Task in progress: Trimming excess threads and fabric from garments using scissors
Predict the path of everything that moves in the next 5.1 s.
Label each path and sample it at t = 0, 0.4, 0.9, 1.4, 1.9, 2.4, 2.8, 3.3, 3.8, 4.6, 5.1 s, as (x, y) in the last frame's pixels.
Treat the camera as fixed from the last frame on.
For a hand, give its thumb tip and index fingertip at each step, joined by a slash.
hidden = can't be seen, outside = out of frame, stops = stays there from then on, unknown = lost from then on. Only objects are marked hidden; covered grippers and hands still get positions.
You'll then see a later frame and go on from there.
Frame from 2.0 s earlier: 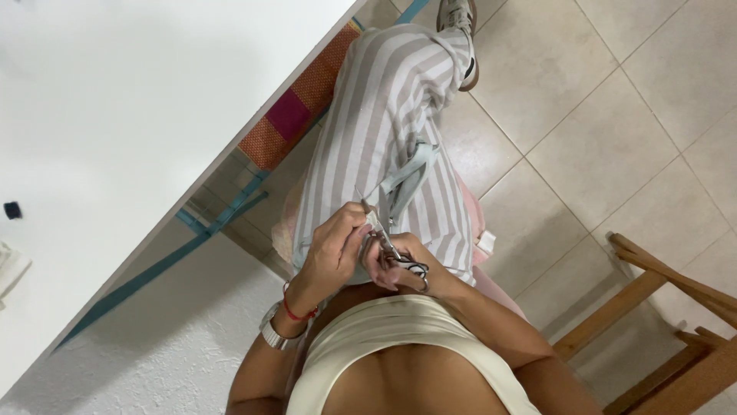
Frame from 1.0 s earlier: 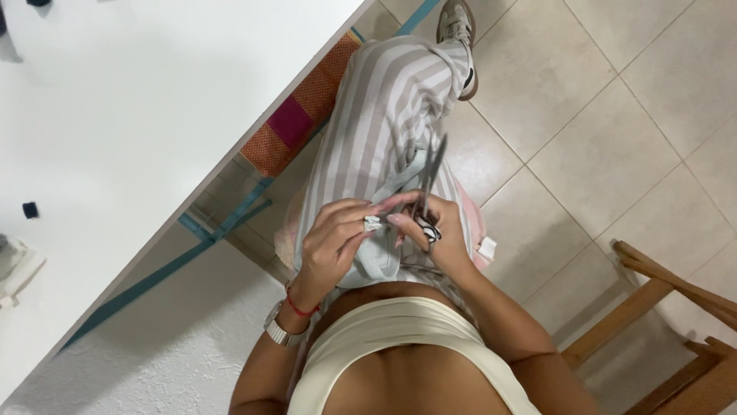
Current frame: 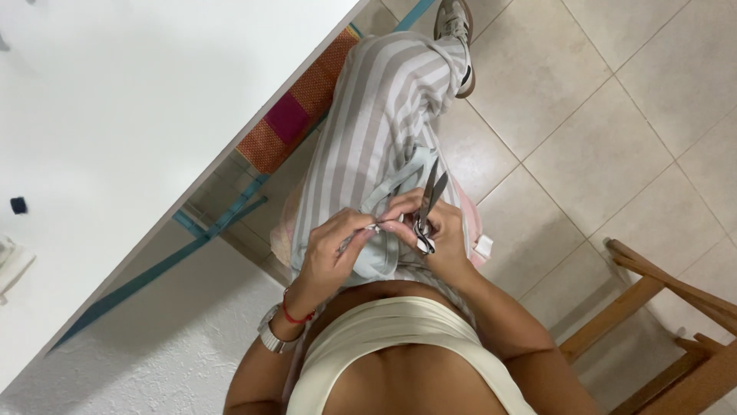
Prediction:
metal scissors: (426, 210) (438, 218) (408, 191) (411, 248) (412, 211) (409, 199) (405, 208) (413, 281) stops
pale blue bra: (380, 240) (380, 238) (369, 248) (365, 248) (375, 254) (375, 252) (375, 249) (373, 236) stops
small metal clasp: (378, 226) (379, 236) (359, 236) (350, 254) (364, 252) (361, 250) (366, 248) (353, 240) (360, 247) (366, 251) (368, 251)
left hand: (374, 228)/(380, 224) (368, 231)/(379, 235) (356, 219)/(367, 223) (360, 223)/(364, 236) (363, 226)/(370, 234) (368, 246)/(375, 250) (380, 252)/(377, 254) (366, 245)/(365, 247) (370, 247)/(371, 251) stops
right hand: (380, 221)/(385, 215) (385, 230)/(387, 223) (371, 220)/(374, 215) (375, 236)/(370, 231) (376, 241)/(380, 235) (380, 237)/(385, 236) (383, 239)/(387, 235) (411, 346)/(409, 308) (411, 345)/(413, 309) (401, 328)/(407, 300) (400, 329)/(406, 301)

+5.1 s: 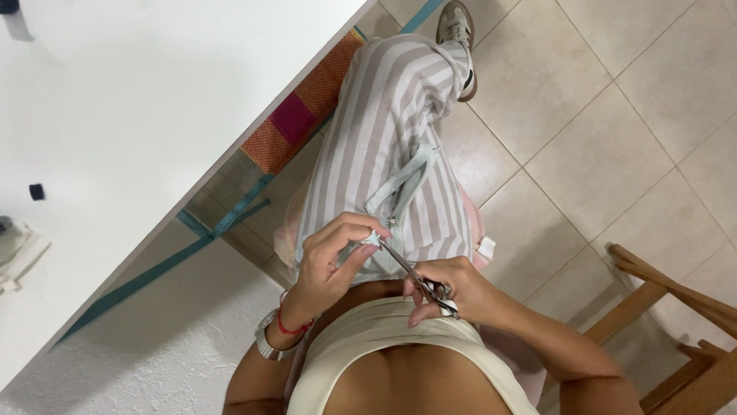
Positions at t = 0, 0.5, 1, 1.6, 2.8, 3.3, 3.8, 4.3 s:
metal scissors: (418, 279) (418, 279) (412, 276) (418, 269) hidden (444, 208) (467, 255) outside
pale blue bra: (382, 235) (382, 236) (383, 236) (383, 240) (349, 262) (365, 247) (357, 251) outside
small metal clasp: (380, 239) (383, 241) (381, 238) (389, 248) hidden (201, 32) stops
left hand: (376, 242)/(378, 248) (378, 244)/(380, 249) (377, 243)/(379, 247) (378, 250)/(383, 253) (306, 212)/(314, 208) (389, 296)/(393, 258) (316, 308)/(318, 244) outside
right hand: (405, 325)/(411, 298) (404, 325)/(411, 300) (399, 326)/(406, 299) (396, 306)/(403, 285) (303, 124)/(321, 114) (416, 220)/(418, 184) (421, 232)/(449, 247) outside

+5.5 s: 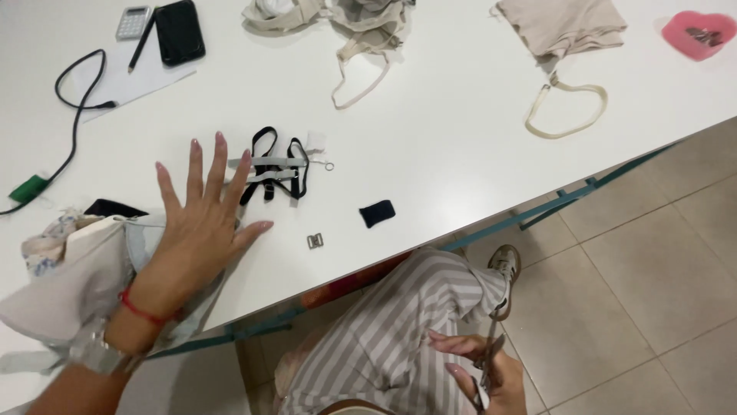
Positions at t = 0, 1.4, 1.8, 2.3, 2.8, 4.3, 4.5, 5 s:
metal scissors: (489, 352) (162, 269) (112, 254) (3, 347) (103, 297) (208, 222) (284, 248) (290, 301)
pale blue bra: (104, 282) (119, 314) (116, 297) outside (66, 282) (25, 162) (45, 187) (119, 227)
left hand: (269, 229)/(249, 157) (30, 361)/(15, 271) (58, 400)/outside outside (11, 356)/(13, 341) outside outside (55, 272)/(76, 215)
right hand: (445, 365)/(448, 356) (148, 303)/(145, 281) (102, 276)/(108, 270) outside outside/(61, 288) (169, 246)/(187, 234) (249, 274)/(263, 263) (257, 327)/(265, 312)

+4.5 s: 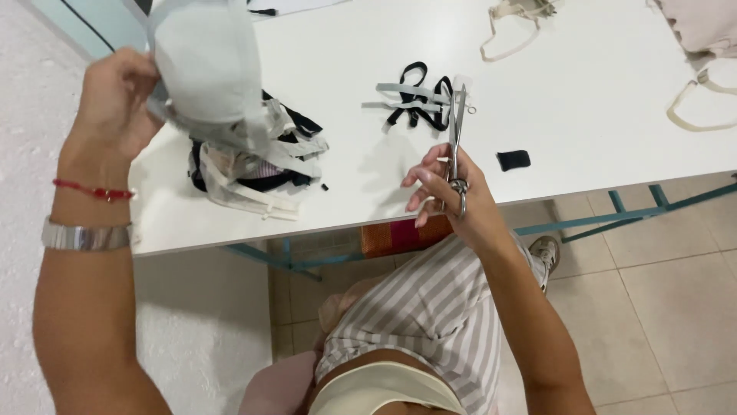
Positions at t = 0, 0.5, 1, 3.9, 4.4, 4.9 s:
metal scissors: (455, 156) (455, 201) (316, 203) hidden outside outside
pale blue bra: (210, 69) (255, 124) (244, 116) stops
left hand: (156, 74)/(151, 72) (229, 138)/(254, 94) (138, 219)/(143, 188) unknown
right hand: (419, 171)/(424, 168) (418, 218)/(423, 208) (362, 215)/(307, 166) unknown

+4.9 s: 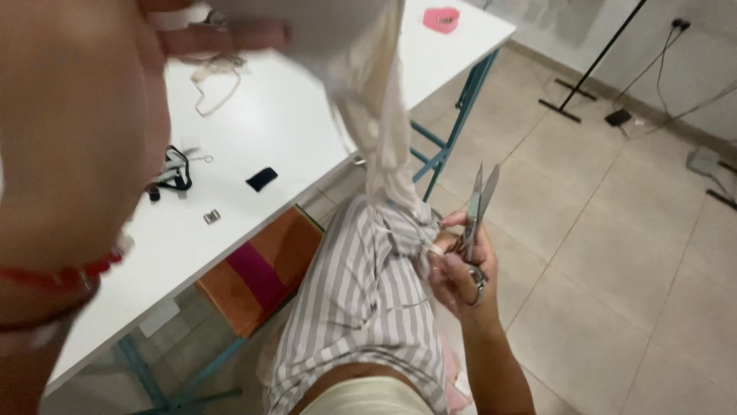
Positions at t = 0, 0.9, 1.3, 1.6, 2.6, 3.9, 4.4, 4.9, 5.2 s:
metal scissors: (473, 231) (412, 220) (385, 243) (401, 254) (388, 295) (381, 297) (365, 296) (362, 307) (384, 322)
off-white bra with thin straps: (363, 81) (352, 298) (362, 314) (351, 307) (340, 315) (332, 321) (324, 310) stops
left hand: outside (369, 325)/(377, 283) (361, 298)/(376, 297) (338, 286)/(348, 286) (310, 286)/(320, 287) (342, 293)/(342, 286) (327, 285)/(321, 281) (319, 287)/(315, 285) (267, 301)/(262, 296)
right hand: (448, 255)/(451, 222) (403, 245)/(403, 231) (373, 262)/(368, 249) (382, 263)/(383, 255) (357, 288)/(372, 283) (345, 312)/(367, 301) (333, 291)/(339, 273) (335, 311)/(337, 305) (358, 326)/(357, 321)

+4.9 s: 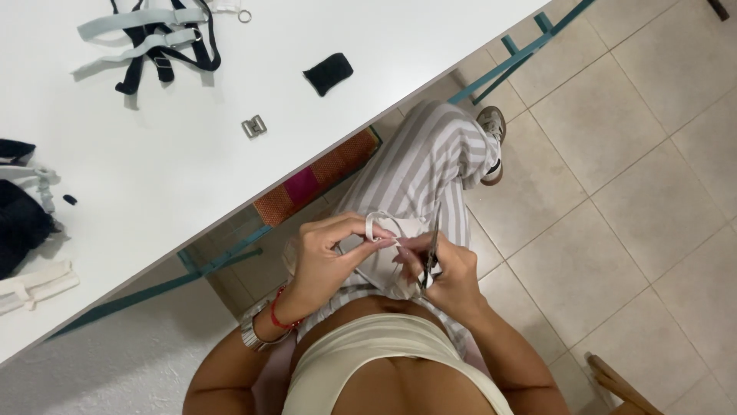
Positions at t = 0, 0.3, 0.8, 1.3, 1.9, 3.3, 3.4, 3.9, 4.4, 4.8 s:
metal scissors: (432, 256) (449, 271) (455, 264) (455, 279) (446, 273) (434, 261) (436, 263) (532, 238) (514, 220) (520, 218)
off-white bra with thin straps: (394, 259) (387, 255) (385, 261) (388, 255) (387, 254) (373, 271) (373, 274) (402, 259) (411, 266) (408, 248)
left hand: (395, 237)/(393, 236) (334, 251)/(330, 246) (219, 206)/(223, 206) (138, 33)/(126, 45) (227, 27)/(244, 12) (347, 289)/(369, 252) (354, 291)/(381, 250) (375, 282)/(415, 297) (437, 239)/(451, 214) (471, 223)/(476, 205)
right hand: (398, 251)/(403, 246) (417, 266)/(417, 262) (430, 264)/(424, 261) (427, 278)/(425, 275) (419, 278)/(418, 273) (417, 266)/(441, 255) (425, 262)/(441, 256) (494, 236)/(518, 247) (474, 222)/(497, 221) (490, 208)/(506, 213)

